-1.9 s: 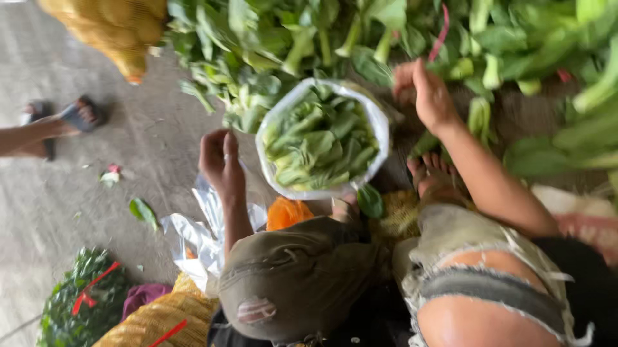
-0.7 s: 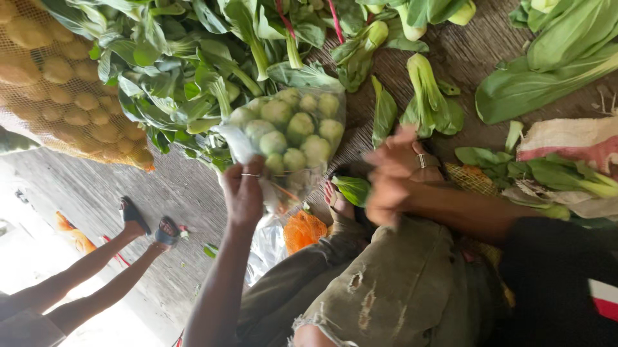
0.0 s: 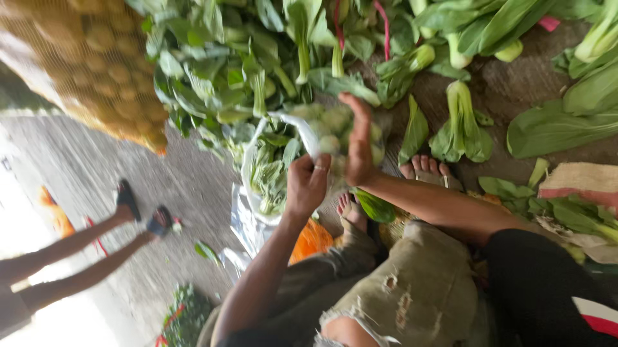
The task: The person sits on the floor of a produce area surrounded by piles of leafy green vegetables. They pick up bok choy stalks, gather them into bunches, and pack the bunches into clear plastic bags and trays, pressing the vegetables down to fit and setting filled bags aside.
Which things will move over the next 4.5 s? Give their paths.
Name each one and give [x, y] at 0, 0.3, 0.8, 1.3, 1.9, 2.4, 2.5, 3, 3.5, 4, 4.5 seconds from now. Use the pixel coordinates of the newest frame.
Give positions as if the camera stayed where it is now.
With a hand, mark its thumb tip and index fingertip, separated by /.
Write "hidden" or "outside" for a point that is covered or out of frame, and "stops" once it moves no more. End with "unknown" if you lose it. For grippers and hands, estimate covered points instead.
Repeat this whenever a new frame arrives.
clear plastic bag of bok choy: [307, 154] [313, 170] [328, 160] [327, 151] [330, 144] [334, 143] [330, 144] [331, 151] [321, 157] [311, 153] [311, 153]
bunch of bok choy: hidden hidden hidden hidden hidden hidden hidden [486, 10] outside [317, 90] [291, 137]
left hand: [324, 156]/[327, 172] [377, 180]/[364, 188] [275, 174]/[269, 178] [278, 171]/[270, 164] [350, 143]/[307, 113] [372, 144]/[333, 116] [368, 144]/[328, 115] [365, 156]/[333, 126] [353, 164]/[323, 124] [314, 105]/[335, 83] [312, 147]/[326, 124]
right hand: [380, 132]/[371, 82] [398, 82]/[386, 74] [332, 108]/[340, 97] [375, 60]/[380, 49] [346, 74]/[335, 68] [325, 53]/[328, 49] [319, 58]/[322, 48] [462, 4]/outside [477, 42]/[498, 6] [392, 79]/[391, 76] outside

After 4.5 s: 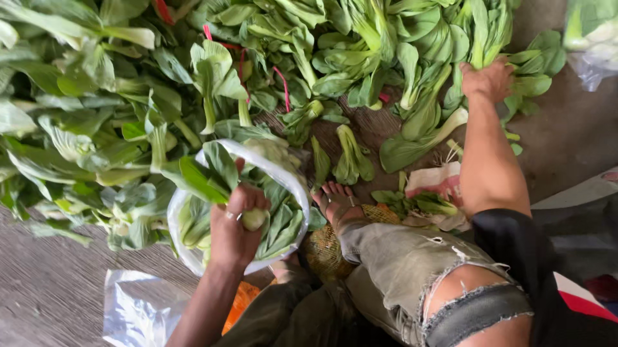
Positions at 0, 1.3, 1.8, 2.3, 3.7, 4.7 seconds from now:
clear plastic bag of bok choy: [243, 207] [243, 207] [243, 207] [243, 207] [243, 207] [229, 191]
bunch of bok choy: [218, 185] [165, 198] [197, 154] [170, 191] [304, 89] [199, 225]
left hand: [240, 192]/[247, 169] [217, 208]/[222, 187] [232, 154]/[231, 141] [228, 198]/[228, 176] [317, 155]/[284, 108] [217, 137]/[218, 132]
right hand: [467, 49]/[494, 51] [341, 23]/outside unknown

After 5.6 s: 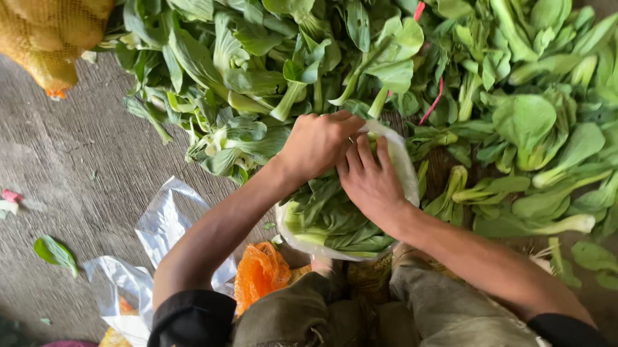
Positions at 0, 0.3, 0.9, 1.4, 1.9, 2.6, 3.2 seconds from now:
clear plastic bag of bok choy: [346, 193] [345, 191] [344, 182] [349, 182] [347, 199] [352, 211] [355, 218]
bunch of bok choy: [333, 207] [337, 207] [338, 186] [339, 192] [342, 197] [351, 210] [353, 217]
left hand: [352, 138]/[358, 122] [349, 146]/[355, 134] [313, 153]/[295, 120] [303, 144]/[290, 139] [298, 174]/[288, 172] [311, 286]/[313, 280] [324, 299]/[327, 292]
right hand: [352, 171]/[350, 147] [349, 167]/[349, 162] [362, 202]/[352, 178] [329, 166]/[323, 141] [341, 199]/[340, 184] [383, 254]/[390, 224] [392, 245]/[395, 232]

